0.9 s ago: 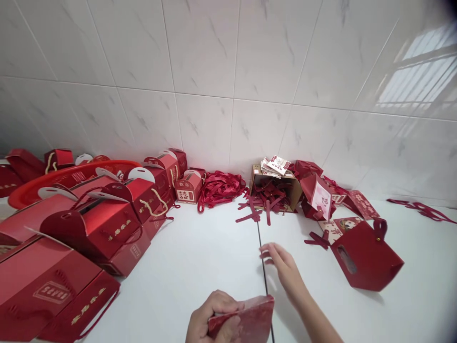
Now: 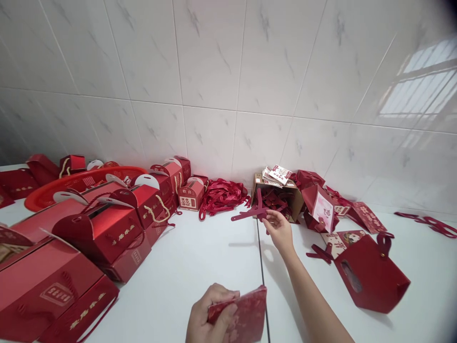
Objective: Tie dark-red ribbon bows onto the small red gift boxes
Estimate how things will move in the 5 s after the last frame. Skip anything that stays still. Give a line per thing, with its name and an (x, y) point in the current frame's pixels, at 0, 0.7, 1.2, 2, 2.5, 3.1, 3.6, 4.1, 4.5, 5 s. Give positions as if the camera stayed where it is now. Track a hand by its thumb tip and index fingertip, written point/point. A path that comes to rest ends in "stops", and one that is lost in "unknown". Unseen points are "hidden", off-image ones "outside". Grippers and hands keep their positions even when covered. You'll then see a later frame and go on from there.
dark-red patterned gift box: hidden (243, 339) (243, 339) (243, 339) (243, 339) (240, 319) (236, 328) outside outside outside
red handle strap with flower clasp: (260, 206) (261, 284) outside outside outside (235, 327) (238, 306) (238, 328) outside outside
flat dark-red strap: (245, 215) (247, 266) stops
right hand: (264, 218)/(265, 213) (292, 288)/(282, 291) outside outside outside (264, 329)/outside (252, 313)/(244, 316) (255, 332)/(261, 330) outside outside

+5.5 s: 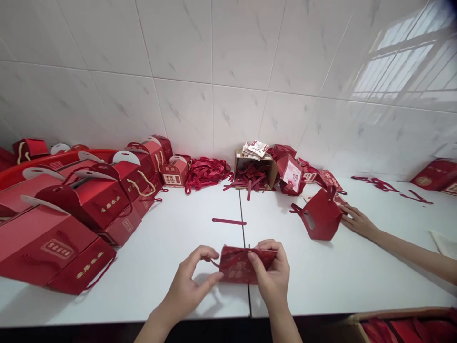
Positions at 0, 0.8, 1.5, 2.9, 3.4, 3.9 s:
dark-red patterned gift box: (243, 265) (232, 276) (231, 278) (221, 281) (235, 278) (307, 218)
red handle strap with flower clasp: (232, 259) (213, 296) (214, 304) (211, 306) (231, 254) (318, 199)
left hand: (218, 270)/(216, 259) (215, 281)/(226, 276) (217, 301)/(231, 294) (219, 302)/(222, 295) (206, 277)/(198, 248) (141, 234)/(113, 220)
right hand: (253, 251)/(261, 252) (234, 291)/(242, 290) (235, 291)/(244, 288) (236, 298)/(238, 310) (251, 275)/(250, 264) (304, 214)/(330, 205)

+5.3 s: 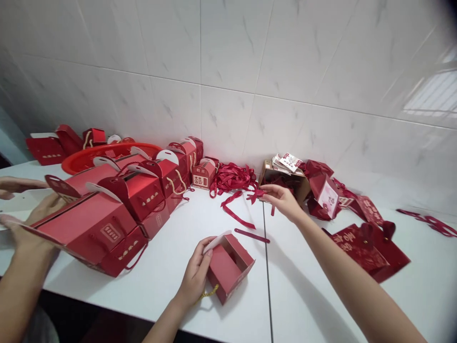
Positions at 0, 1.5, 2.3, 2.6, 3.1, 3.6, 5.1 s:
small red gift box with gold cord handles: (228, 266) (243, 272) (243, 270) (243, 270) stops
dark-red satin ribbon: (253, 193) outside (263, 333) (262, 330) (262, 326) (257, 314) (285, 298)
left hand: (211, 249)/(215, 240) (266, 329)/(254, 320) (244, 278)/(259, 263) (248, 277)/(259, 263) (251, 279)/(266, 264) (246, 271)/(261, 268) (244, 254)/(226, 228)
right hand: (262, 193)/(259, 189) (276, 336)/(272, 331) (265, 285)/(266, 300) (265, 286)/(268, 303) (262, 277)/(265, 293) (264, 274)/(261, 258) (310, 274)/(292, 278)

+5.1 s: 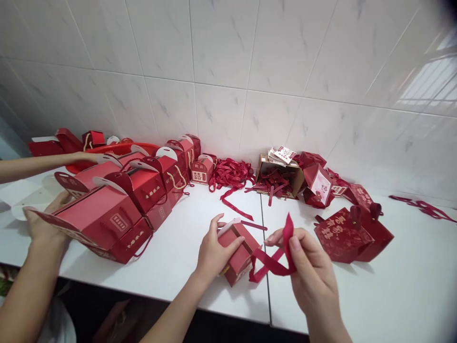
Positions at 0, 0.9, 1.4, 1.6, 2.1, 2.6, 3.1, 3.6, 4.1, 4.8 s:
small red gift box with gold cord handles: (239, 252) (242, 257) (243, 257) (243, 258) (243, 258) (246, 249) (250, 250) (244, 255) (244, 255) (247, 250)
dark-red satin ribbon: (273, 260) (239, 243) (239, 241) (239, 241) (240, 246) (271, 244) (252, 231) (240, 236) (241, 238) (246, 236)
left hand: (241, 236)/(224, 215) (232, 239)/(230, 225) (231, 241)/(231, 227) (231, 240)/(231, 227) (231, 242)/(230, 225) (199, 228)/(203, 227) (239, 242)/(244, 236) (227, 235)/(223, 222) (229, 236)/(227, 222) (206, 238)/(210, 244)
right hand: (293, 239)/(279, 245) (234, 233)/(239, 244) (234, 231)/(240, 242) (234, 233)/(239, 242) (231, 230)/(235, 242) (290, 238)/(287, 228) (258, 214)/(260, 217) (242, 226)/(252, 227) (238, 224)/(247, 226) (275, 264)/(267, 282)

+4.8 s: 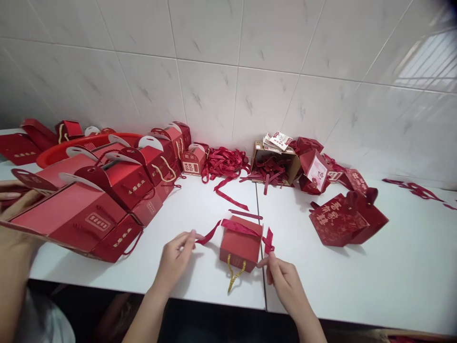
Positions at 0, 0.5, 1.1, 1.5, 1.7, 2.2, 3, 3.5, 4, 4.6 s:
small red gift box with gold cord handles: (241, 244) (241, 244) (244, 244) (241, 246) (241, 247) (242, 247) (238, 247) (239, 249) (241, 249) (241, 254)
dark-red satin ribbon: (239, 229) (243, 231) (245, 234) (242, 238) (241, 244) (242, 246) (239, 236) (241, 234) (245, 238) (245, 237)
left hand: (196, 234)/(202, 239) (210, 210)/(215, 220) (236, 236)/(233, 236) (212, 219)/(210, 229) (223, 230)/(208, 236) (229, 239)/(209, 240) (181, 216)/(187, 212) (175, 208)/(176, 204) (194, 225)/(192, 224) (189, 190)/(189, 186)
right hand: (269, 256)/(261, 273) (284, 239)/(278, 237) (276, 239)/(263, 238) (282, 239)/(271, 247) (282, 242)/(276, 247) (276, 243)/(273, 248) (298, 242)/(298, 241) (323, 238)/(319, 238) (310, 250)/(310, 251) (334, 215)/(329, 214)

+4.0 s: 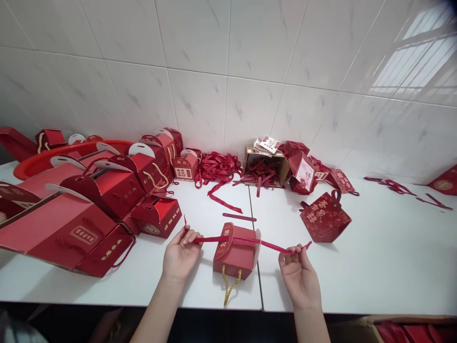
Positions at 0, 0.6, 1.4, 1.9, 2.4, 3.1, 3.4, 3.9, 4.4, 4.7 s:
small red gift box with gold cord handles: (236, 251) (235, 254) (235, 254) (235, 254) (235, 254) (237, 246) (238, 246) (237, 246) (239, 247) (246, 250)
dark-red satin ribbon: (239, 240) (238, 238) (239, 231) (243, 202) (234, 210) (237, 237) (238, 237) (237, 240) (239, 243) (245, 244)
left hand: (188, 231)/(186, 229) (182, 195)/(183, 192) (227, 184)/(229, 188) (245, 205)/(238, 186) (229, 195)/(236, 187) (178, 247)/(182, 247) (182, 242)/(186, 242) (231, 239)/(221, 239) (220, 236)/(214, 246) (222, 261)/(220, 270)
right hand: (301, 247)/(301, 248) (318, 211)/(314, 211) (272, 189)/(266, 191) (252, 200)/(242, 199) (255, 212)/(236, 212) (289, 241)/(287, 247) (290, 239)/(291, 231) (249, 237)/(248, 225) (260, 243)/(269, 252) (268, 242)/(264, 250)

